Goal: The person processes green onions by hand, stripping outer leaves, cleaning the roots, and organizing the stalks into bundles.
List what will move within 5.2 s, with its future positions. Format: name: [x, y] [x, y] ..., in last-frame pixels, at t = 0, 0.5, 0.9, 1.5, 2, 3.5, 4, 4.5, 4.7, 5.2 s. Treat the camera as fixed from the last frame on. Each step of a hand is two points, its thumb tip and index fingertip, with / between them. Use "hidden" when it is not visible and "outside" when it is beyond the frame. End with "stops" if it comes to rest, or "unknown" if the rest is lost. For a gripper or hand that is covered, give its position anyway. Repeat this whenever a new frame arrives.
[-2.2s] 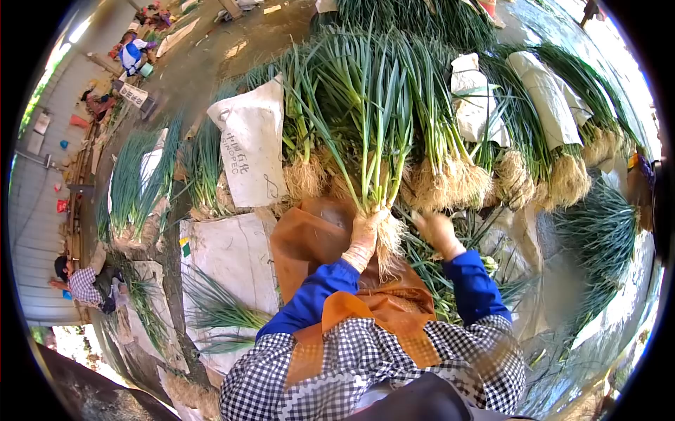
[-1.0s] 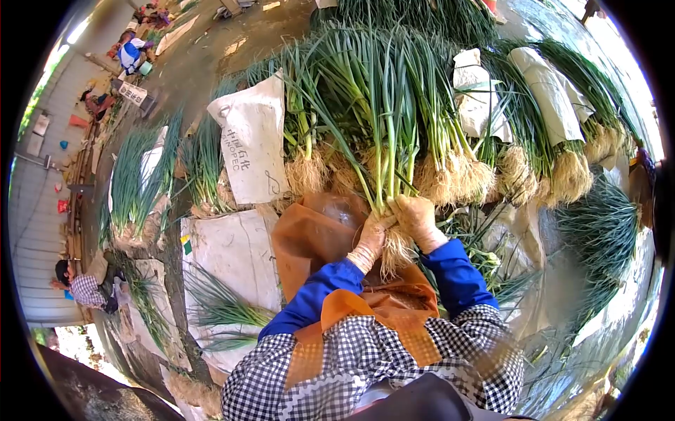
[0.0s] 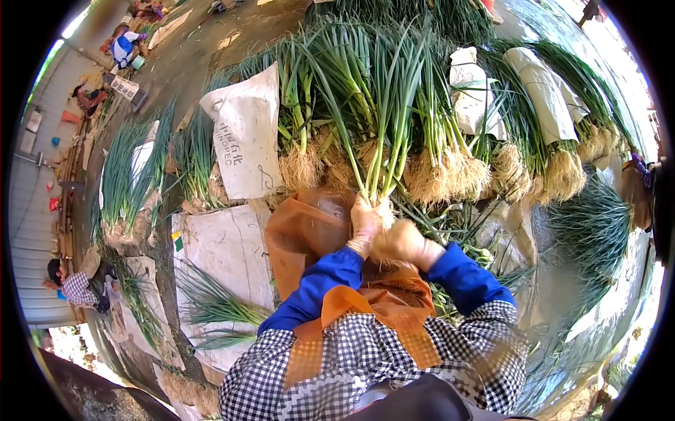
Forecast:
bunch of green onions: [380, 158] [383, 154] [383, 154] [370, 148] [362, 148] [350, 144] [350, 146] [242, 119] [308, 144] [345, 176]
left hand: [385, 202]/[377, 195] [388, 200]/[376, 192] [386, 200]/[378, 193] [365, 193]/[371, 189] [357, 200]/[365, 194] [358, 204]/[368, 199] [337, 202]/[352, 195] [243, 157]/[261, 136] [334, 178]/[344, 168] [400, 217]/[395, 210]
right hand: [382, 240]/[395, 240] [385, 191]/[390, 184] [395, 180]/[404, 177] [471, 223]/[477, 219] [409, 249]/[414, 243] [442, 183]/[433, 188] [361, 183]/[361, 177] [445, 173]/[452, 177] [429, 142]/[442, 145] [411, 189]/[422, 200]

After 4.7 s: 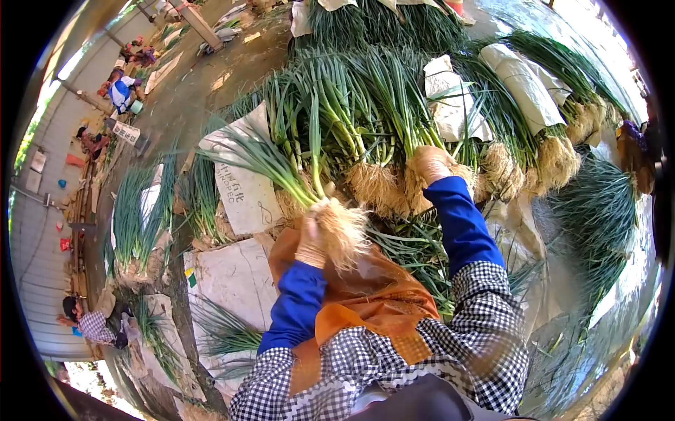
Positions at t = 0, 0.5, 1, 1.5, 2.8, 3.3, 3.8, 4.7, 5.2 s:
bunch of green onions: [293, 177] [335, 201] [335, 203] [337, 202] [352, 211] [357, 218] [357, 216] [352, 216] [346, 214]
single green onion: hidden hidden hidden [420, 202] [437, 205] [401, 200] [406, 201] [399, 195] [398, 193]
thin green onion stalk: hidden hidden hidden [475, 194] [494, 198] [434, 200] [445, 198] hidden hidden
left hand: [321, 205]/[329, 195] [392, 233]/[386, 227] [390, 230]/[387, 227] [384, 225]/[387, 225] [392, 238]/[398, 234] [406, 258]/[411, 257] [401, 253]/[405, 250] [393, 252]/[396, 249] [387, 249]/[393, 246]
right hand: [410, 157]/[425, 157] [398, 205]/[410, 214] [406, 192]/[399, 200] [471, 227]/[464, 237] [501, 234]/[494, 253] [426, 228]/[415, 243] [421, 229]/[418, 236] [399, 242]/[408, 244] [412, 215]/[413, 215]

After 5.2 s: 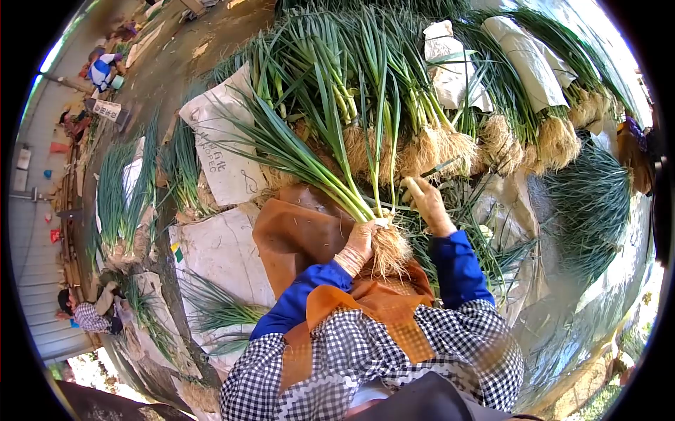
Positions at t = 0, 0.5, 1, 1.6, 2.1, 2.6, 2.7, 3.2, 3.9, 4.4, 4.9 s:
bunch of green onions: [335, 181] [344, 188] [340, 187] [339, 170] [335, 177] [337, 174] [338, 174] [333, 175] [328, 169] [326, 176] [337, 176]
left hand: [380, 220]/[387, 216] [398, 231]/[400, 224] [390, 222]/[392, 209] [378, 212]/[383, 198] [386, 218]/[384, 207] [369, 209]/[373, 204] [369, 211]/[373, 207] [361, 216]/[369, 208] [364, 212]/[371, 204] [355, 209]/[360, 204] [366, 208]/[370, 202]
right hand: [409, 185]/[409, 185] [387, 172]/[388, 180] [472, 218]/[473, 230] [396, 158]/[406, 157] [406, 162]/[403, 160] [455, 238]/[462, 236] [440, 215]/[449, 215] [404, 150]/[395, 145] [406, 147]/[389, 140] [405, 235]/[407, 232] [379, 197]/[390, 209]

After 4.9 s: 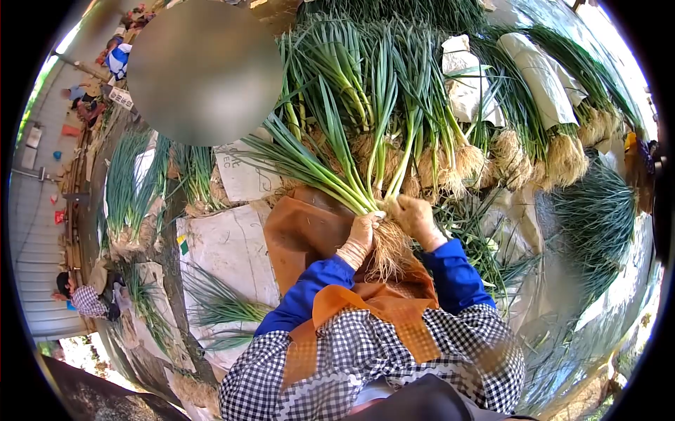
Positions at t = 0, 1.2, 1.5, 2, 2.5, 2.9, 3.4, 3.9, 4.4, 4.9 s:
bunch of green onions: [353, 179] [345, 163] [348, 170] [307, 151] [358, 175] [362, 177] [372, 186] [366, 172] [361, 173] [364, 185]
single green onion: hidden hidden hidden [460, 176] [452, 176] [452, 176] [420, 166] [417, 146] [416, 156] [416, 167]
left hand: [379, 213]/[383, 207] [356, 204]/[374, 196] [362, 214]/[376, 207] [324, 203]/[328, 191] [394, 229]/[404, 220] [391, 222]/[394, 225] [406, 233]/[412, 236] [385, 214]/[394, 208] [382, 214]/[391, 211] [389, 235]/[396, 234]
right hand: [393, 202]/[403, 215] [413, 151]/[424, 153] [428, 141]/[442, 131] [478, 180]/[470, 180] [526, 210]/[518, 206] [454, 210]/[464, 210] [420, 186]/[429, 196] [482, 237]/[489, 246] [408, 203]/[414, 208] [430, 195]/[423, 203]

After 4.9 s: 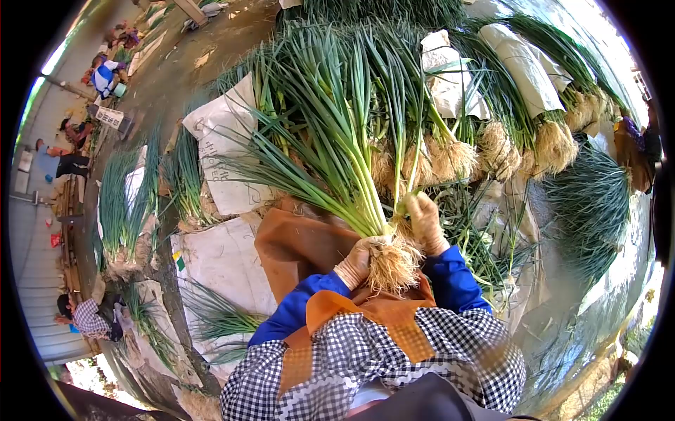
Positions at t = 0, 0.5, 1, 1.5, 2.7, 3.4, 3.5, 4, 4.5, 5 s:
bunch of green onions: [350, 189] [354, 183] [352, 184] [356, 184] [346, 187] [355, 185] [357, 182] [345, 181] [347, 184] [340, 181]
left hand: [378, 237]/[385, 236] [384, 227]/[390, 226] [384, 225]/[391, 226] [378, 223]/[385, 222] [369, 235]/[379, 230] [371, 233]/[382, 234] [368, 229]/[379, 229] [356, 231]/[376, 228] [360, 233]/[377, 233] [359, 236]/[370, 229]
right hand: [416, 195]/[409, 203] [415, 183]/[429, 182] [391, 158]/[399, 160] [404, 254]/[407, 257] [393, 194]/[393, 204] [386, 221]/[401, 231] [400, 250]/[407, 252] [377, 208]/[384, 206] [393, 232]/[393, 229] [394, 194]/[392, 197]

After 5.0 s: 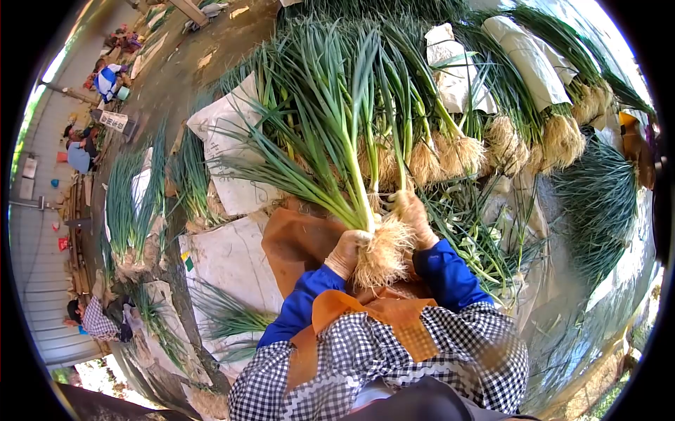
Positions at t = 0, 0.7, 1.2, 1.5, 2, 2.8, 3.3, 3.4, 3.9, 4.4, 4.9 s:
left hand: [366, 235]/[377, 227] [363, 230]/[373, 215] [359, 226]/[378, 214] [356, 227]/[378, 214] [352, 221]/[367, 209] [370, 222]/[380, 217] [365, 218]/[379, 213] [365, 219]/[377, 214] [361, 219]/[370, 219] [359, 217]/[369, 217] [371, 216]/[376, 216]
right hand: [402, 191]/[400, 194] [377, 184]/[388, 193] [384, 175]/[385, 172] [365, 162]/[356, 163] [440, 237]/[447, 235] [384, 156]/[390, 165] [446, 213]/[450, 205] [408, 201]/[416, 182] [404, 210]/[410, 207] [428, 245]/[438, 240] [377, 227]/[381, 231]

